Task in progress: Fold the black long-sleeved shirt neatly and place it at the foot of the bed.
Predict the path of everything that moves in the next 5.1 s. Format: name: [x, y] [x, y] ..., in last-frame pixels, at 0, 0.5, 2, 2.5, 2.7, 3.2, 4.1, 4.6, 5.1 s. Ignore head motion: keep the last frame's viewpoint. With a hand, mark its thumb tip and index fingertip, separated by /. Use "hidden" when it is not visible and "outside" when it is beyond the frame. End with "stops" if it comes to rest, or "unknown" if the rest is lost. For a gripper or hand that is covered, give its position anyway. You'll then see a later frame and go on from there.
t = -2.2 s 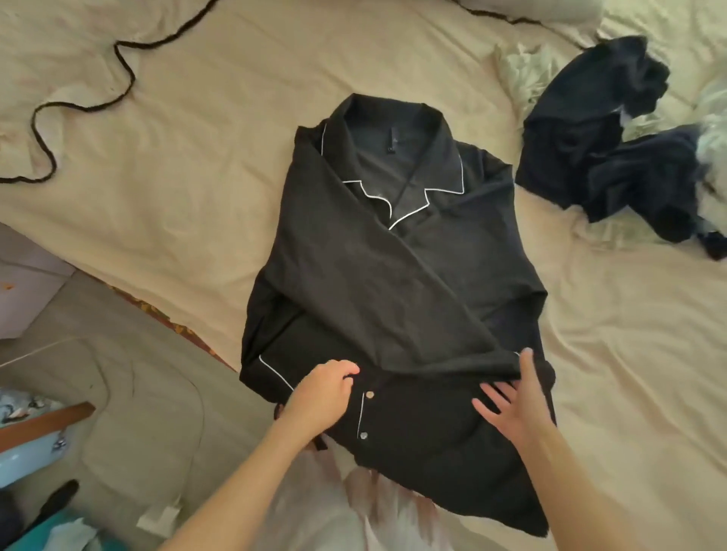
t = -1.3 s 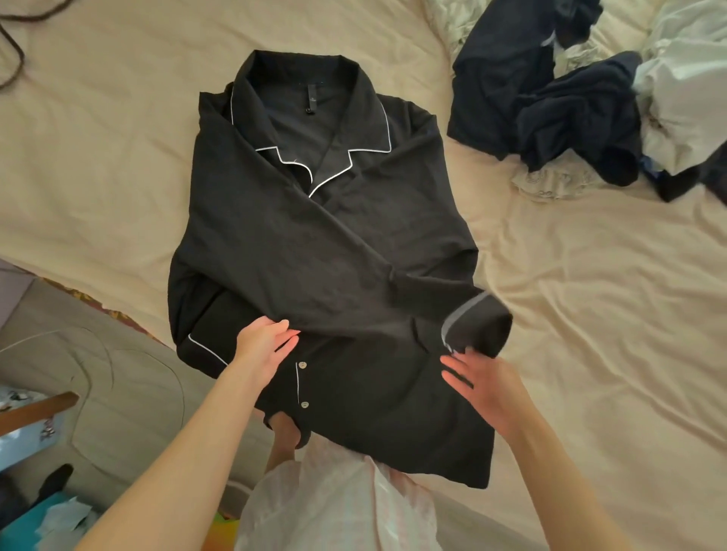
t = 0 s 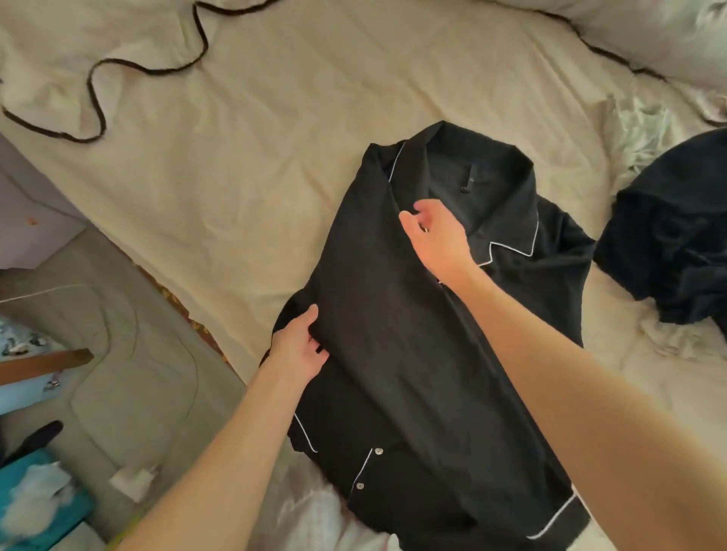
black long-sleeved shirt with white piping: [437, 335] [425, 326] [426, 343] [416, 359] [414, 360] [417, 384] [486, 397] [453, 260] [442, 258]
left hand: [320, 306]/[317, 313] [289, 303]/[307, 313] [269, 384]/[265, 374] [221, 534]/[217, 521] [220, 540]/[220, 521] outside [172, 299]/[237, 299] [337, 146]/[328, 140] [280, 299]/[293, 315]
right hand: [402, 210]/[415, 202] [361, 166]/[382, 170] [428, 447]/[437, 409] outside outside outside outside [662, 278]/[643, 268] [581, 371]/[550, 366]

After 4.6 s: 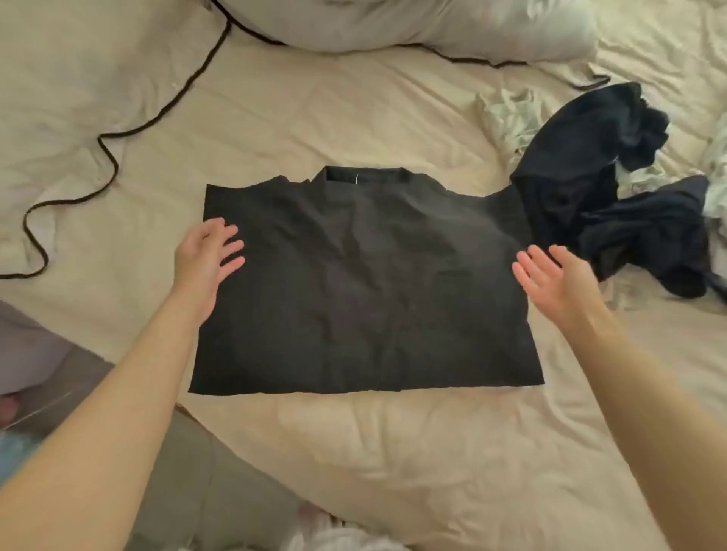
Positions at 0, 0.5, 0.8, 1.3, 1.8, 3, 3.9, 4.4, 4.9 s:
black long-sleeved shirt with white piping: [366, 286] [367, 283] [368, 309] [406, 408] [482, 391] [475, 403] [487, 410] [458, 386] [463, 393]
left hand: [224, 226]/[222, 220] [225, 363]/[247, 372] [208, 386]/[211, 383] [275, 440]/[262, 424] [474, 498]/[484, 457] [402, 482]/[402, 468] [470, 410]/[475, 374] [444, 383]/[449, 349] [404, 372]/[376, 350]
right hand: [550, 251]/[537, 244] [519, 352]/[495, 354] [533, 395]/[530, 389] [555, 544]/[539, 527] [588, 484]/[554, 470] [537, 505]/[534, 491] [521, 425]/[530, 392] [474, 394]/[490, 364] [549, 398]/[548, 398]

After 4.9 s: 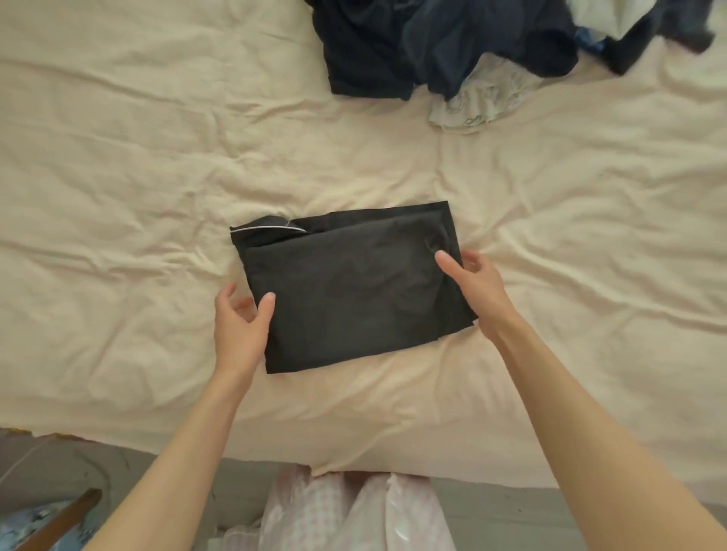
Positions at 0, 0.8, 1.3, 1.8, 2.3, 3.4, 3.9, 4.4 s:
black long-sleeved shirt with white piping: [354, 287] [398, 303] outside outside outside outside outside outside
left hand: [271, 292]/[239, 282] [303, 303]/[291, 277] outside outside outside outside outside outside
right hand: [437, 251]/[449, 253] [518, 302]/[513, 293] outside outside outside outside outside outside

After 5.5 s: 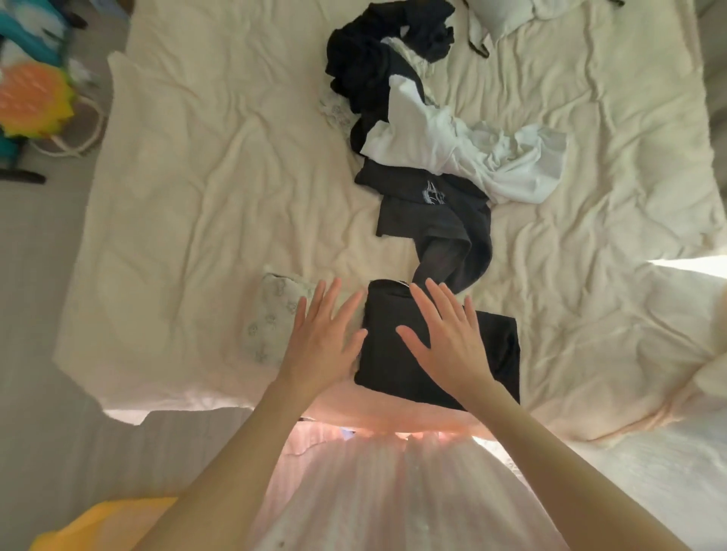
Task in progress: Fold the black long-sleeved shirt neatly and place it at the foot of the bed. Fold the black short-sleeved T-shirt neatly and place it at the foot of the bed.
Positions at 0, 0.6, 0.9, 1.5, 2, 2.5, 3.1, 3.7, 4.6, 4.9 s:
black short-sleeved T-shirt with leopard lettering: [375, 32] [375, 32] [375, 32] [375, 32] [375, 32] [375, 32] [375, 32] outside outside outside
left hand: [362, 324]/[359, 284] outside outside outside outside outside [234, 19]/[260, 3] [256, 41]/[285, 31] outside outside
right hand: [399, 324]/[413, 286] [11, 436]/[33, 382] outside outside outside outside [293, 11]/[321, 2] [298, 22]/[300, 25] outside unknown

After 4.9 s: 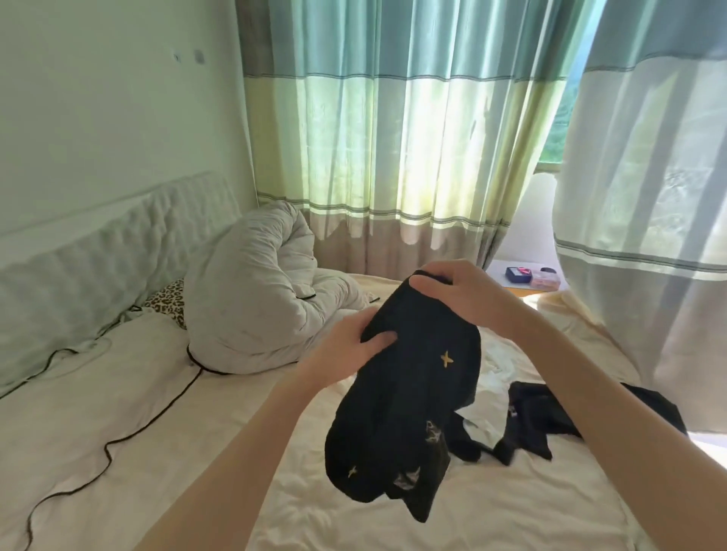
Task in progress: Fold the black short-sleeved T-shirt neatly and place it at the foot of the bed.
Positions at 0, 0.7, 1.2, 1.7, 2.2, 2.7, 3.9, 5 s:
black short-sleeved T-shirt with leopard lettering: [403, 392] [373, 366] [353, 354] [346, 337] [343, 436] outside outside outside
left hand: [394, 329]/[398, 327] [346, 243]/[357, 238] [298, 262]/[313, 249] [255, 231]/[265, 230] [271, 393]/[260, 397] outside [245, 463]/[241, 463] [234, 504]/[234, 513]
right hand: [408, 273]/[408, 291] [359, 297]/[371, 253] [413, 219]/[393, 215] [422, 212]/[409, 213] [406, 363]/[432, 377] outside [338, 443]/[354, 446] [378, 492]/[382, 501]

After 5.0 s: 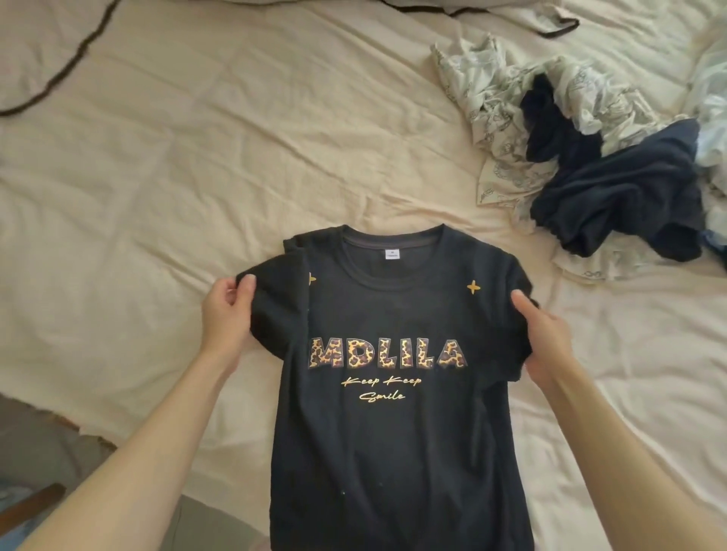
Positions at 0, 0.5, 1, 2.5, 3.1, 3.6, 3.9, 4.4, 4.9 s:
black short-sleeved T-shirt with leopard lettering: [392, 381] [391, 386] [393, 392] [393, 392] [392, 393] [392, 390] [392, 396] [392, 405] [392, 419]
left hand: [250, 274]/[253, 285] [225, 331]/[227, 340] [223, 363]/[213, 355] [348, 396]/[344, 352] [347, 394]/[343, 350] [282, 442]/[276, 431] [285, 469]/[285, 468] outside outside
right hand: [508, 291]/[504, 299] [558, 343]/[540, 356] [537, 367]/[538, 369] [555, 337]/[548, 347] [562, 310]/[560, 323] [518, 405]/[515, 422] [507, 459]/[505, 477] [492, 532]/[503, 530] outside

